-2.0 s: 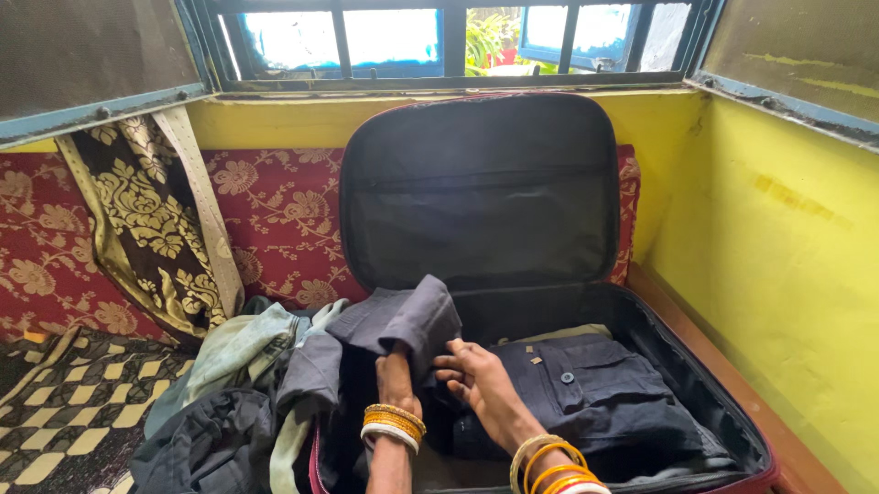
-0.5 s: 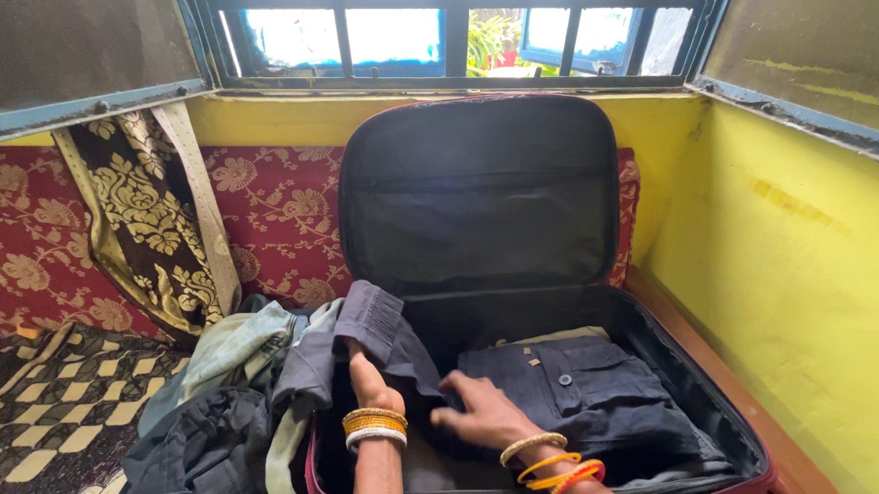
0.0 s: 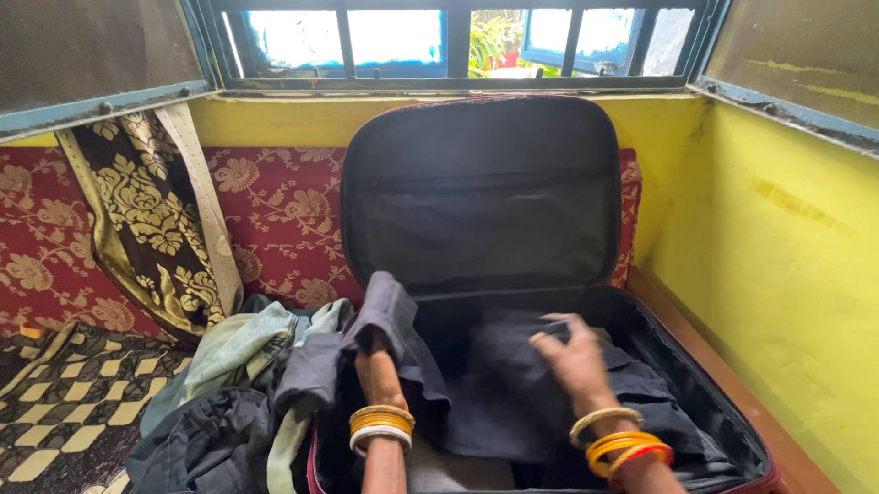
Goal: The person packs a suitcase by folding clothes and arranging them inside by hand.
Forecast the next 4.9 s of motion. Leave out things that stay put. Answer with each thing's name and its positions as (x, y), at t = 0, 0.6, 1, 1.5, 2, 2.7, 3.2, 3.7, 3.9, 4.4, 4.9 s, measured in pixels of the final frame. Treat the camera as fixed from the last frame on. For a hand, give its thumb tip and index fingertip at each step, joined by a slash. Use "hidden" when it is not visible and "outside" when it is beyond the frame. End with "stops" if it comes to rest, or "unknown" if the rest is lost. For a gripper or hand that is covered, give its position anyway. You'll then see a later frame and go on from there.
dark grey cargo trousers: (505, 395) (540, 383) (519, 383) (529, 384) (517, 379) (506, 392) (509, 385) stops
left hand: (369, 329)/(381, 338) (458, 376)/(457, 374) (447, 371)/(450, 364) (442, 361)/(444, 357) (463, 370)/(465, 358) (382, 356)/(379, 355) (374, 350)/(379, 353) (391, 349)/(395, 350) (425, 355)/(427, 355) (454, 374)/(458, 362) (460, 379)/(471, 349)
right hand: (535, 338)/(543, 322) (621, 348)/(616, 316) (510, 401)/(523, 348) (477, 416)/(490, 385) (529, 380)/(503, 330) (480, 384)/(496, 383) (474, 457)/(422, 420) (459, 380)/(456, 357) (473, 364)/(459, 367) (524, 322)/(502, 320) (566, 301)/(512, 310)

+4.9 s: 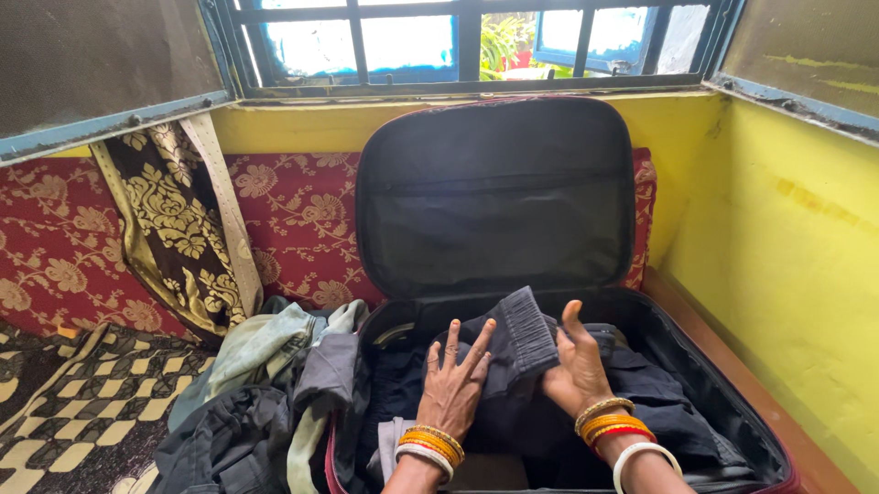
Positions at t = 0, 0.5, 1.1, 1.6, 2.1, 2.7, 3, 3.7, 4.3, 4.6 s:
dark grey cargo trousers: (522, 384) (523, 384) (532, 384) (517, 378) (511, 377) (524, 386) (528, 385) (539, 394) stops
left hand: (472, 380)/(482, 350) (502, 393)/(472, 322) (521, 399)/(523, 343) (427, 372)/(424, 351) (394, 377)/(386, 359) (405, 394)/(406, 375) (425, 423)/(426, 383) (421, 380)/(412, 375) (420, 357)/(401, 346) (436, 397)/(398, 396)
right hand: (577, 302)/(522, 311) (515, 345)/(512, 326) (525, 335)/(511, 328) (540, 327)/(533, 320) (528, 337)/(533, 309) (505, 404)/(489, 388) (485, 435)/(465, 410) (462, 489)/(423, 433) outside/(429, 462) (462, 445)/(445, 419)

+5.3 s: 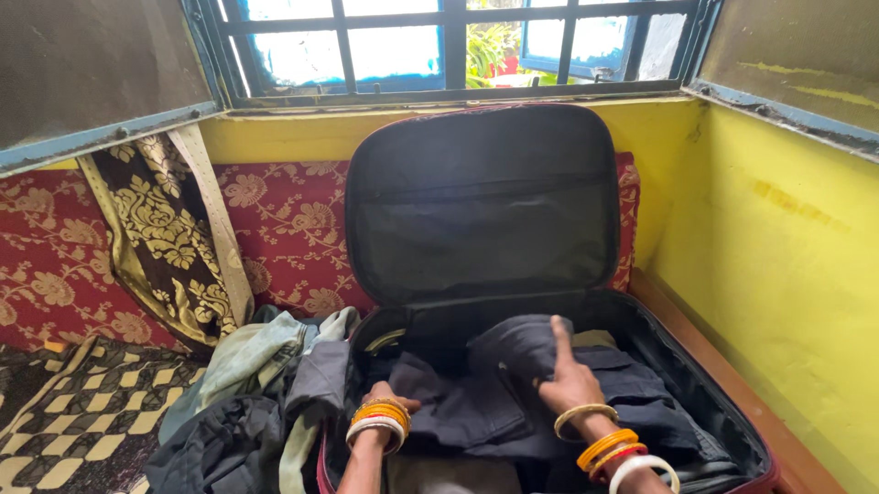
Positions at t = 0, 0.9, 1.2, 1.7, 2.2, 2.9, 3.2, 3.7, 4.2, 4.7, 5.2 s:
dark grey cargo trousers: (522, 398) (550, 404) (569, 397) (596, 373) (602, 369) (540, 376) (528, 383) (530, 383) (535, 384) (530, 388) (552, 374)
left hand: (420, 405)/(393, 402) (372, 372)/(354, 346) (413, 330)/(406, 314) (577, 368)/(579, 351) (620, 389)/(618, 381) (468, 370)/(460, 364) (482, 373)/(462, 368) (477, 366)/(477, 376) (464, 366)/(458, 369) (468, 385)/(461, 398) (487, 364)/(456, 349)
right hand: (538, 383)/(561, 312) (637, 301)/(687, 284) (637, 302)/(683, 278) (648, 304)/(696, 277) (654, 307)/(704, 277) (573, 341)/(603, 276) (565, 358)/(554, 291) (549, 455)/(528, 405) (556, 471)/(546, 468) (523, 398)/(544, 317) (624, 313)/(619, 296)

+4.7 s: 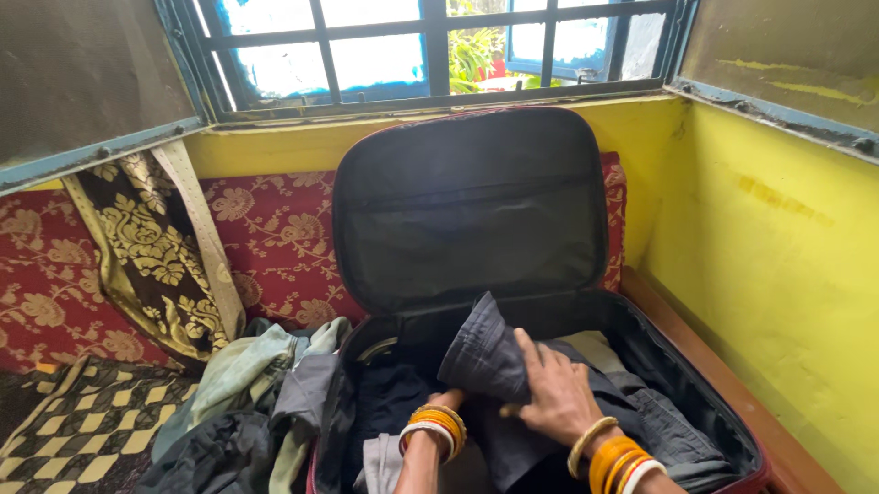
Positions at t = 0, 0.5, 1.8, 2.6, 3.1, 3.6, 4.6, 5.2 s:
dark grey cargo trousers: (515, 394) (535, 379) (540, 389) (506, 392) (491, 396) (481, 400) (471, 420) (471, 420)
left hand: (455, 393)/(449, 405) (470, 372)/(439, 357) (541, 420)/(550, 381) (441, 381)/(414, 392) (365, 376)/(404, 398) (490, 324)/(451, 312) (480, 410)/(454, 381) (475, 407)/(445, 378)
right hand: (504, 407)/(521, 323) (602, 315)/(598, 298) (618, 327)/(621, 323) (551, 334)/(574, 310) (509, 477)/(471, 422) (502, 493)/(476, 440) (482, 404)/(482, 380) (483, 403)/(479, 373)

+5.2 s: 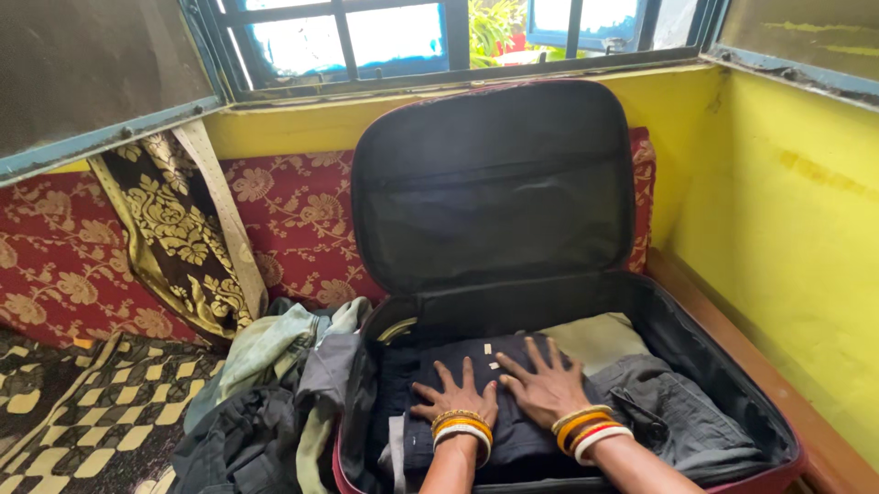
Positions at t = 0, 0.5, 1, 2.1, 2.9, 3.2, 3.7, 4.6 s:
left hand: (492, 388)/(463, 359) (494, 363)/(464, 332) (502, 384)/(472, 354) (465, 354)/(428, 340) (460, 373)/(413, 367) (510, 371)/(490, 343) (462, 379)/(422, 353) (470, 370)/(436, 346)
right hand: (501, 384)/(497, 355) (517, 373)/(522, 348) (525, 370)/(528, 343) (513, 361)/(528, 335) (525, 377)/(549, 353) (505, 418)/(501, 388) (537, 374)/(556, 356) (519, 387)/(538, 352)

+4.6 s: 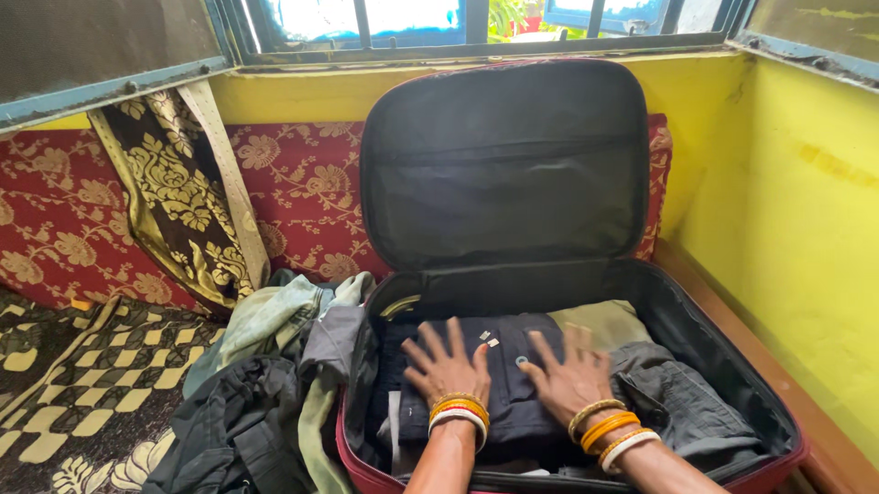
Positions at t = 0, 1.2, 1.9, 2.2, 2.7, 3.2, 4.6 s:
dark grey cargo trousers: (494, 380) (500, 375) (514, 353) (534, 360) (541, 359) (579, 321) (588, 334)
left hand: (480, 348)/(446, 322) (458, 348)/(412, 355) (450, 330)/(416, 349) (472, 341)/(441, 361) (479, 339)/(442, 359) (521, 328)/(474, 299) (603, 344)/(575, 310)
right hand: (529, 369)/(550, 335) (537, 341)/(541, 340) (548, 336)/(536, 319) (573, 335)/(564, 320) (576, 328)/(565, 335) (634, 303)/(621, 287) (588, 324)/(585, 298)

